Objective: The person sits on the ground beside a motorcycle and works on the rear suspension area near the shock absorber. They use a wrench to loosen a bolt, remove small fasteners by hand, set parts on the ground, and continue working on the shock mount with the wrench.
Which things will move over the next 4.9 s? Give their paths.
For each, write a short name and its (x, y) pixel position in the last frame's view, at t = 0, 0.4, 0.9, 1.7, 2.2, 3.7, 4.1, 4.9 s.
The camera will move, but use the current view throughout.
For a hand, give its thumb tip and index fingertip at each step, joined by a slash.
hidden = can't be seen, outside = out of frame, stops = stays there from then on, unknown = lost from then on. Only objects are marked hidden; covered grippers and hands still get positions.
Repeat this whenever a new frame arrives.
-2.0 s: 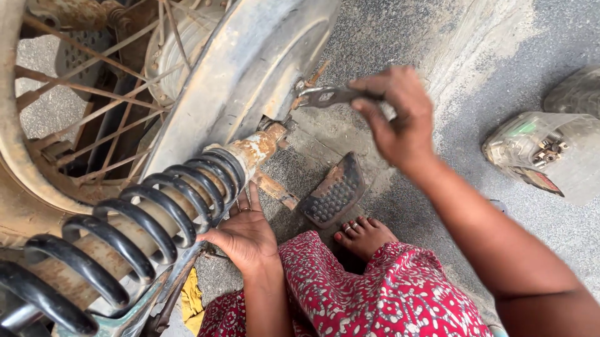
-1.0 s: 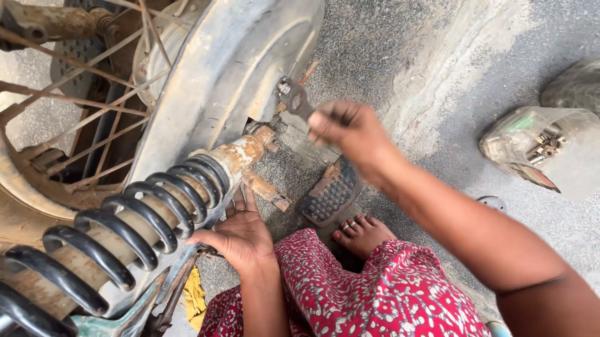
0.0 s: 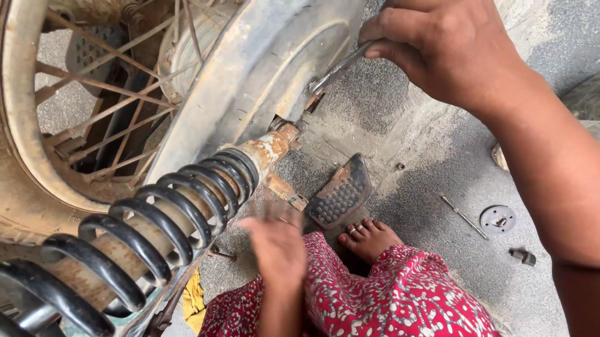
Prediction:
flat metal wrench: (349, 61) (342, 63) (349, 61) (340, 62) (341, 101) (325, 109) (339, 61) (350, 87)
left hand: (245, 225)/(259, 206) (350, 216)/(367, 192) (295, 120)/(309, 92) (262, 136)/(297, 94) (251, 147)/(294, 103) (260, 152)/(303, 98) (256, 152)/(304, 90) (255, 160)/(298, 103)
right hand: (377, 53)/(378, 40) (359, 58)/(370, 44) (370, 57)/(378, 43) (349, 62)/(356, 51) (351, 104)/(349, 98) (316, 101)/(318, 77) (322, 78)/(330, 98) (357, 84)/(352, 69)

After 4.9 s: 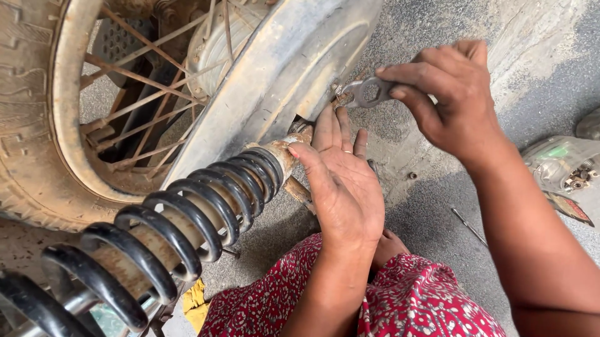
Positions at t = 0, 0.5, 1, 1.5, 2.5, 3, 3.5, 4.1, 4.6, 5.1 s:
flat metal wrench: (382, 89) (366, 73) (368, 72) (383, 98) (367, 67) (368, 72) (428, 83) (445, 134) (393, 78) (372, 77)
left hand: (287, 152)/(327, 100) (290, 152)/(333, 103) (291, 157)/(331, 106) (291, 158)/(332, 108) (295, 157)/(333, 105) (294, 156)/(333, 103) (298, 156)/(330, 108) (384, 143)/(331, 104) (356, 140)/(330, 111) (348, 142)/(332, 112)
right hand: (390, 86)/(387, 71) (383, 69)/(381, 65) (371, 73)/(375, 69) (390, 104)/(390, 93) (394, 61)/(388, 57) (373, 75)/(372, 68) (433, 77)/(452, 33) (474, 130)/(496, 130) (412, 71)/(403, 65) (406, 57)/(386, 61)

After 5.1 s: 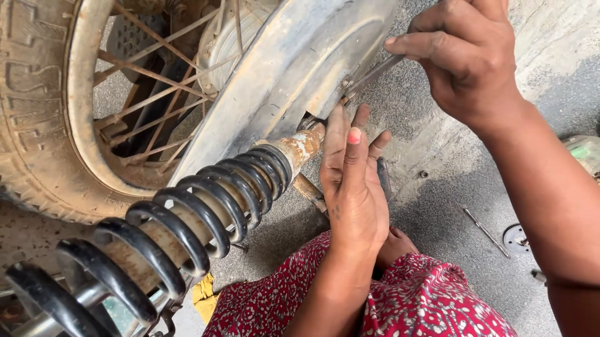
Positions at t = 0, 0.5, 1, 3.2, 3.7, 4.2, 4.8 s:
flat metal wrench: (384, 66) (381, 61) (363, 113) (363, 75) (389, 56) (381, 120) (419, 66)
left hand: (356, 134)/(341, 102) (349, 137)/(338, 103) (352, 146)/(346, 115) unknown
right hand: (421, 46)/(400, 49) (403, 33)/(392, 43) (372, 123)/(361, 115) (403, 45)/(390, 51) (405, 62)/(403, 50) (386, 122)/(378, 127) (457, 65)/(454, 46)

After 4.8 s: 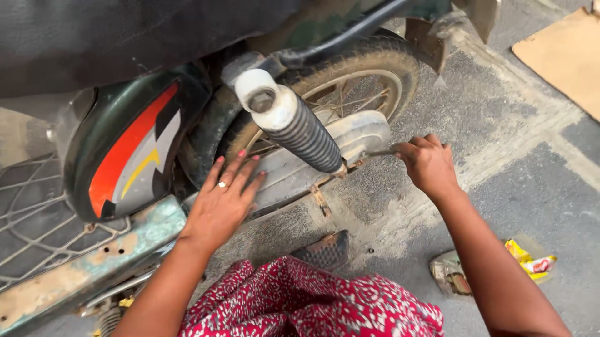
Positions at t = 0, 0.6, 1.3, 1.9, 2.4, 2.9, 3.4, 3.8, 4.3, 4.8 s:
flat metal wrench: (386, 152) (385, 144) (389, 152) (394, 165) (387, 140) (389, 143) (376, 168) (390, 152) (380, 139) (388, 154)
left hand: (254, 205)/(264, 169) (252, 197)/(260, 167) (251, 195)/(260, 166) (251, 198)/(261, 168) (249, 197)/(261, 166) (248, 193)/(261, 164) stops
right hand: (398, 155)/(398, 150) (402, 142)/(392, 138) (398, 154)/(393, 152) (400, 170)/(397, 165) (409, 136)/(397, 134) (403, 136)/(396, 138) (379, 176)/(375, 177) (399, 154)/(398, 149) (399, 128)/(388, 129) (388, 158)/(386, 157)

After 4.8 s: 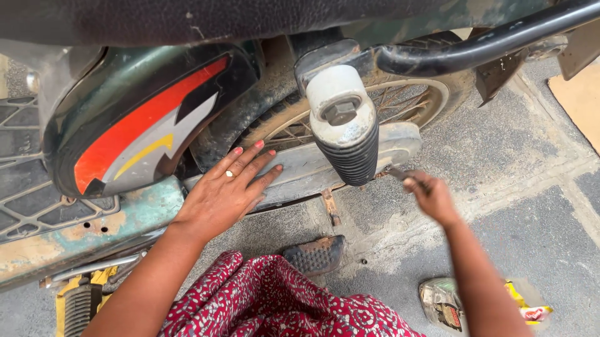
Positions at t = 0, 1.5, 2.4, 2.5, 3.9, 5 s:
flat metal wrench: (404, 177) (402, 159) (377, 185) (375, 186) (410, 159) (414, 163)
right hand: (404, 181)/(401, 179) (437, 150)/(413, 147) (372, 191)/(363, 196) (375, 193)/(364, 196) (439, 152)/(425, 152) (446, 160)/(430, 156)

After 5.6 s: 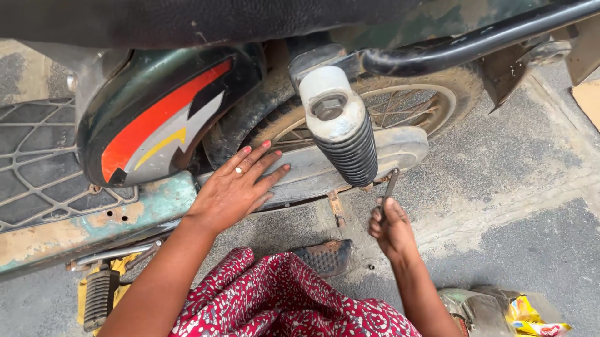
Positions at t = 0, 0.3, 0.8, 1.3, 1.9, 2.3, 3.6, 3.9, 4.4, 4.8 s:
flat metal wrench: (389, 190) (420, 182) (420, 162) (417, 161) (418, 176) (401, 193) (416, 161) (420, 164) (389, 189) (428, 180)
right hand: (391, 199)/(381, 204) (430, 189)/(435, 187) (446, 157)/(438, 157) (436, 156)/(439, 154) (425, 184)/(425, 181) (411, 199)/(406, 199) (439, 156)/(433, 152) (433, 164)/(433, 158) (390, 198)/(378, 202) (438, 185)/(445, 181)

